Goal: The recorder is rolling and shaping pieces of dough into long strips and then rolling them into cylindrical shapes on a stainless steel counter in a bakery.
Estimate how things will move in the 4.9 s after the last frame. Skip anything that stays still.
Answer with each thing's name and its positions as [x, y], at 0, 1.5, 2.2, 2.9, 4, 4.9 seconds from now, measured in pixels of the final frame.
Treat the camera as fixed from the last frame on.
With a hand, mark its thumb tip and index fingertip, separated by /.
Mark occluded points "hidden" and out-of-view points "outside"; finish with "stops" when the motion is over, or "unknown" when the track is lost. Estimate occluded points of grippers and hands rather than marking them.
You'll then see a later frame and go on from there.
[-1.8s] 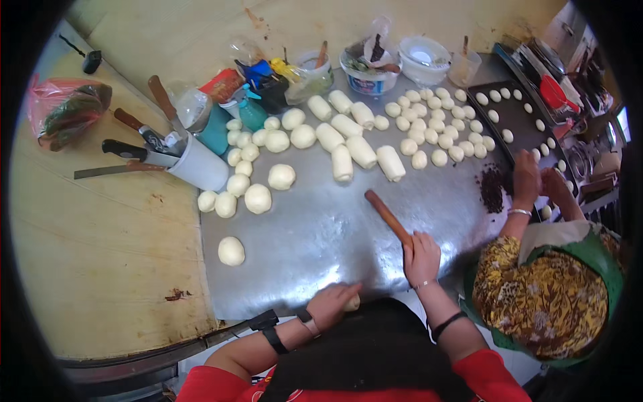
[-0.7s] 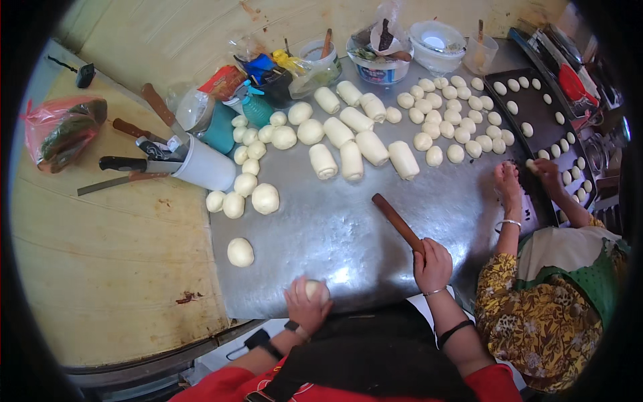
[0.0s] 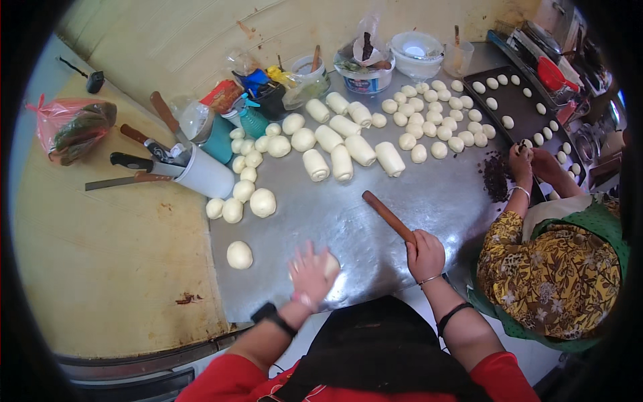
wooden rolling pin: [392, 220] [389, 219] [320, 263] [298, 221] [366, 232] [397, 196]
white dough piece: [320, 266] [316, 268] [318, 265] [309, 246] [318, 257] [299, 221]
left hand: [336, 272]/[322, 247] [315, 249]/[307, 236] [303, 265]/[287, 248] [284, 221]/[266, 208] [296, 243]/[284, 231] [300, 255]/[302, 249]
right hand: [410, 244]/[416, 233] [403, 244]/[410, 233] [334, 255]/[336, 233] [308, 208]/[308, 184] [382, 259]/[390, 251] [328, 246]/[320, 242]

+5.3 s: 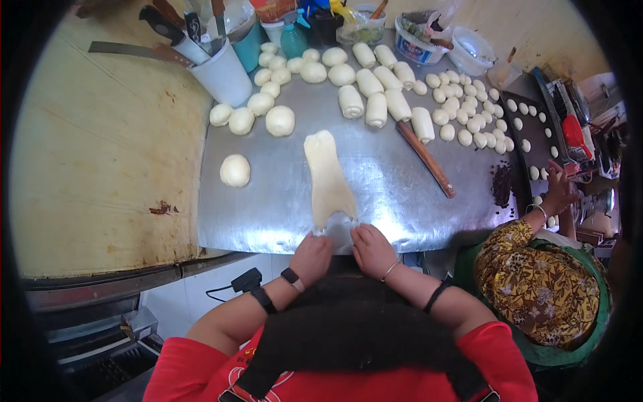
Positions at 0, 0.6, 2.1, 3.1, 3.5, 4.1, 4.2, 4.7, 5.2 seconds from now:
wooden rolling pin: [426, 159] [426, 159] [426, 159] [426, 159] [426, 159] [421, 160] [414, 168] [403, 182] [403, 179]
white dough piece: [329, 179] [330, 181] [317, 183] [324, 196] [331, 218] [346, 253] [340, 237] [322, 90] [322, 90]
white dough piece: [280, 121] [280, 121] [280, 121] [280, 121] [280, 121] [280, 121] [280, 121] [280, 119] [295, 219]
left hand: [329, 248]/[332, 235] [329, 241]/[331, 226] [312, 154]/[312, 148] [327, 225]/[328, 203] [338, 248]/[338, 234] [347, 261]/[352, 230] [346, 241]/[344, 212] [291, 117]/[269, 102] [301, 234]/[299, 210]
right hand: [356, 243]/[352, 226] [354, 243]/[351, 228] [316, 156]/[315, 145] [337, 217]/[333, 205] [345, 242]/[343, 233] [429, 193]/[440, 180] [426, 201]/[434, 190] [418, 215]/[425, 201] [419, 213]/[426, 199]

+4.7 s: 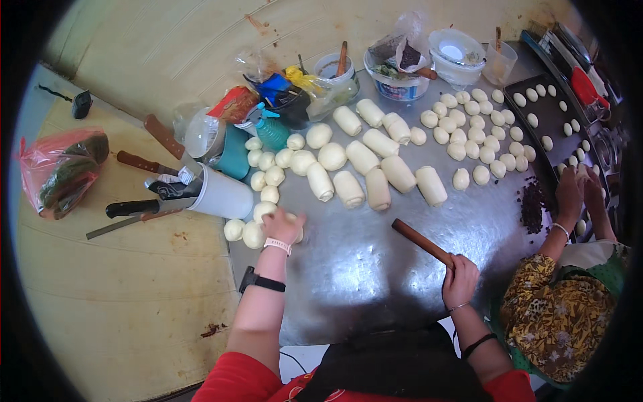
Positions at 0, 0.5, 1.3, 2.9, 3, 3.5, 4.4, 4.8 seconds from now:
wooden rolling pin: [427, 245] [426, 243] [427, 244] [428, 244] [407, 265] [352, 281] [337, 266] [347, 290]
white dough piece: [290, 227] [330, 314] [337, 285] [343, 286] [344, 297] [341, 286] [333, 268] [339, 275]
left hand: [302, 215]/[278, 204] [342, 320]/[334, 302] [352, 295]/[333, 267] [356, 281]/[341, 260] [354, 294]/[333, 261] [326, 281]/[313, 265] [318, 276]/[309, 260] [322, 266]/[300, 251]
right hand: [450, 269]/[454, 255] [451, 267]/[455, 253] [448, 265]/[452, 253] [449, 260]/[454, 248] [429, 277]/[431, 267] [360, 269]/[364, 246] [347, 266]/[346, 241] [355, 257]/[361, 229]

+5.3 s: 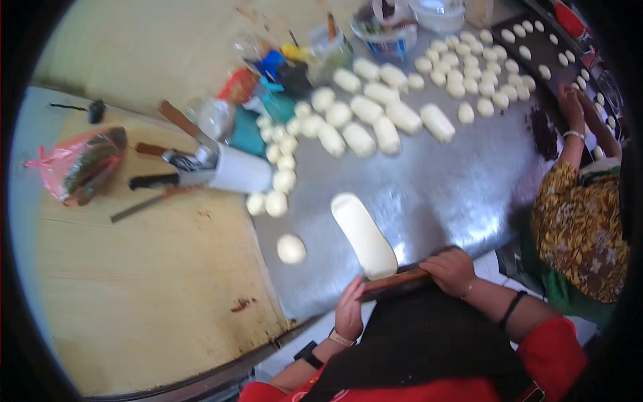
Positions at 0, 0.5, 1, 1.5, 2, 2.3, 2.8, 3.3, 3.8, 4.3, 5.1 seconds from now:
wooden rolling pin: [400, 281] [414, 159] stops
white dough piece: [364, 236] [370, 243] [326, 206] [365, 212] [366, 213] [364, 215] [365, 221] [362, 209] [369, 222] [372, 228] [379, 240]
left hand: [361, 293]/[360, 276] [352, 230]/[348, 221] [325, 227]/[323, 220] [395, 275]/[387, 260] [395, 271]/[394, 259] [378, 269]/[372, 253] [343, 219]/[337, 210] [323, 165]/[322, 159] [346, 203]/[338, 188] [361, 222]/[351, 209] [378, 262]/[375, 253]
right hand: [428, 275]/[422, 261] [386, 227]/[382, 200] [343, 212]/[340, 210] [405, 259]/[396, 246] [405, 269]/[396, 256] [404, 258]/[394, 240] [366, 200]/[362, 184] [330, 159]/[327, 155] [359, 188]/[347, 178] [369, 210]/[359, 202] [397, 255]/[386, 244]

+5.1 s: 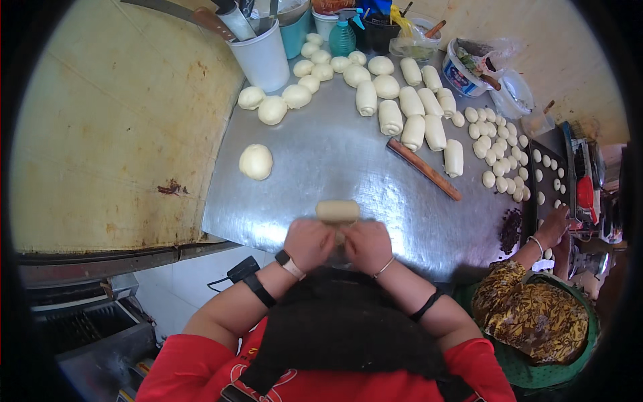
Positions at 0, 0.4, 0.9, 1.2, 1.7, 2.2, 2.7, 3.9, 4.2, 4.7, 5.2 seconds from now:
wooden rolling pin: [425, 169] [425, 169] [425, 169] [425, 169] [420, 168] [401, 193] [385, 212] [381, 203] stops
white dough piece: [338, 212] [331, 222] [320, 254] [444, 168] [454, 155] stops
white dough piece: [255, 162] [255, 162] [255, 162] [255, 162] [258, 158] [259, 161] [289, 213] [309, 152] [304, 202] [310, 159] [303, 185]
left hand: [326, 233]/[328, 222] [297, 182]/[293, 168] [289, 217]/[284, 199] [284, 216]/[279, 198] [258, 170]/[237, 149] [258, 173]/[252, 150] [305, 232]/[308, 204] [316, 121]/[301, 98] [318, 224]/[303, 186] [316, 144]/[297, 121] [287, 185]/[277, 154]
right hand: [350, 238]/[346, 221] [318, 205]/[329, 182] [330, 257]/[323, 234] [434, 173]/[459, 173] [439, 171]/[451, 162] [408, 213]/[417, 203] [399, 234]/[407, 224] [395, 228]/[399, 216] stops

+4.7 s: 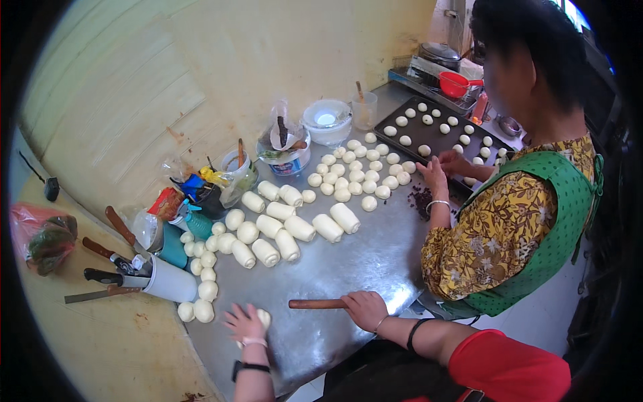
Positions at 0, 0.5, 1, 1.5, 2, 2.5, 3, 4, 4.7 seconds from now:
wooden rolling pin: [328, 304] [325, 306] [322, 304] [277, 344] [235, 303] [235, 298] [272, 333] [305, 290] [315, 275]
white dough piece: [256, 325] [267, 343] [280, 338] [272, 341] [258, 323] [261, 321] [269, 329] [283, 340] [220, 323]
left hand: [253, 312]/[230, 308] [261, 350]/[239, 338] [295, 354]/[298, 358] [289, 356]/[264, 345] [219, 295]/[200, 287] [224, 290]/[202, 283] [260, 326]/[242, 321] [256, 318]/[248, 313] [230, 334]/[226, 327]
right hand: [348, 308]/[343, 299] [345, 308]/[341, 300] [348, 305]/[344, 293] [311, 330]/[298, 324] [248, 281]/[237, 255] [247, 276]/[234, 253] [278, 308]/[271, 287] [329, 305]/[325, 290] [237, 324]/[232, 323]

